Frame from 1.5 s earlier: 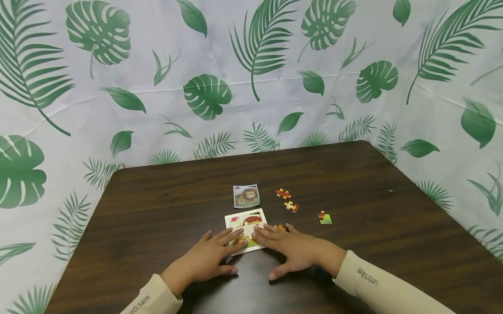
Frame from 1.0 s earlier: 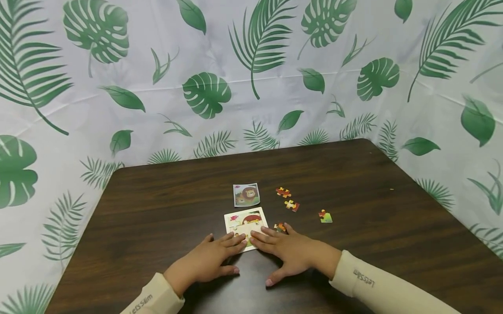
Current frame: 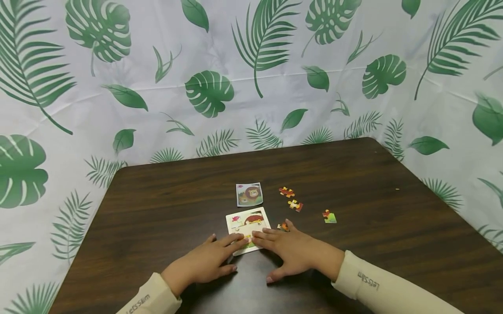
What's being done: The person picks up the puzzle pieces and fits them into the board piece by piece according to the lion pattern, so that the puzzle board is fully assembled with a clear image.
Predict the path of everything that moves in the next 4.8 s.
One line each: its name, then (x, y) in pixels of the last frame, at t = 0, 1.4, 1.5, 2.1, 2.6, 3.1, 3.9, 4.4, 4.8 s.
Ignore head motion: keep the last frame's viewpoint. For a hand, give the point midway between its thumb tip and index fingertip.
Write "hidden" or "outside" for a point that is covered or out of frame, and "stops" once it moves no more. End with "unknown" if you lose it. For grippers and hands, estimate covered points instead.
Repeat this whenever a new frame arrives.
green and orange corner puzzle piece: (329, 216) (329, 216) (329, 216) (329, 216) (329, 216) (329, 217) (329, 219) (291, 226) (265, 239)
left hand: (245, 254) (239, 255) (240, 252) (240, 252) (240, 253) (237, 257) (247, 255) (254, 260) (257, 264)
right hand: (260, 258) (254, 262) (254, 261) (254, 262) (262, 244) (311, 210) (328, 216) (290, 226) (263, 240)

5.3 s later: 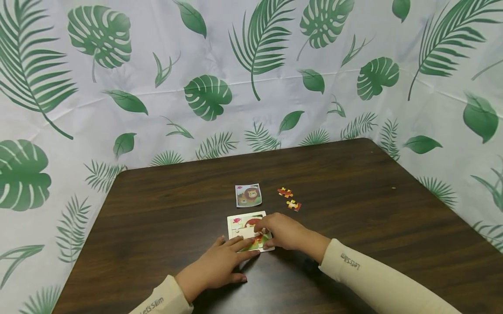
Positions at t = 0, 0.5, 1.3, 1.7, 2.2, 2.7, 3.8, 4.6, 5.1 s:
yellow and brown lion-face puzzle piece: (294, 206) (294, 206) (294, 206) (294, 206) (294, 206) (294, 206) (293, 206) (280, 211) (270, 224)
right hand: (261, 241) (266, 249) (271, 262) (273, 262) (267, 257) (266, 258) (297, 209) (284, 214) (274, 226)

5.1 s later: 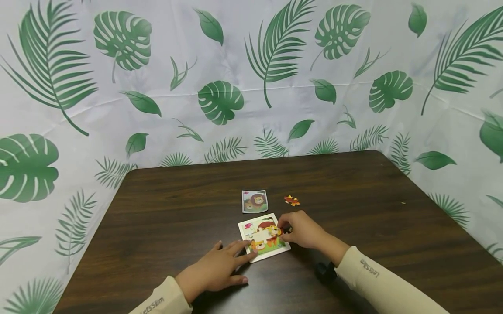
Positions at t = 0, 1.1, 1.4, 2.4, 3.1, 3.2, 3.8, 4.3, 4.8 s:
right hand: (280, 234) (281, 237) (281, 237) (277, 238) (281, 248) (280, 249) (280, 249) stops

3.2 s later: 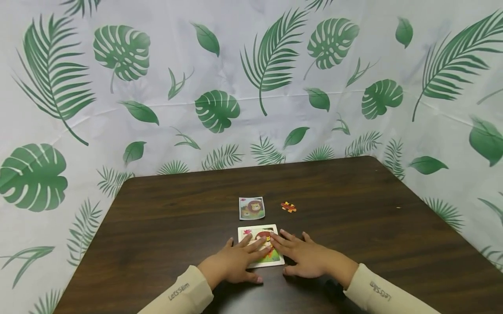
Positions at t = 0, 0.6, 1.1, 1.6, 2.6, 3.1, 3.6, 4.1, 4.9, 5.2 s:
red-brown lion-mane puzzle piece: (288, 207) (288, 207) (288, 207) (288, 207) (288, 207) (287, 206) (293, 214) (282, 225) (261, 236) (258, 237)
left hand: (271, 265) (271, 260) (271, 259) (269, 257) (261, 244) (252, 247) unknown
right hand: (277, 254) (277, 254) (278, 248) (275, 251) (294, 207) (287, 206) (290, 212) (283, 216) (262, 229) (257, 230)

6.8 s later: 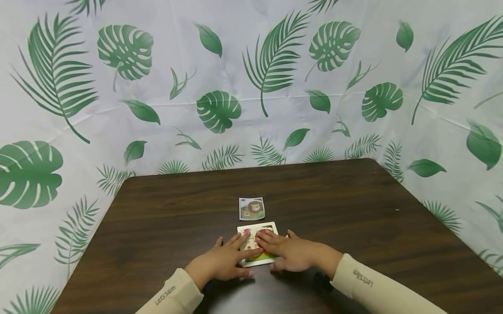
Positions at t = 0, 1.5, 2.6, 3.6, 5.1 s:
green, white and orange puzzle piece: hidden hidden (290, 242) (287, 240) (250, 239)
left hand: (262, 262) (263, 263) (249, 269) unknown
right hand: (264, 252) (270, 251) (292, 240) (290, 238) (261, 243)

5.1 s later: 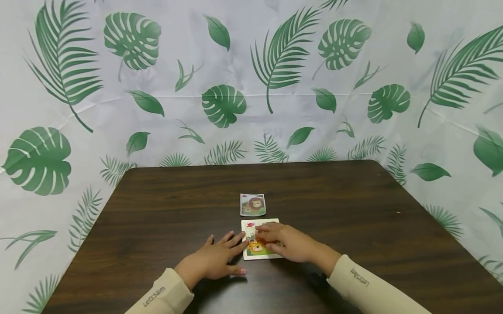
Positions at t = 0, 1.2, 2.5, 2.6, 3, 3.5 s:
right hand: (263, 240) (266, 247) (267, 248) (268, 246) (276, 244) (275, 246)

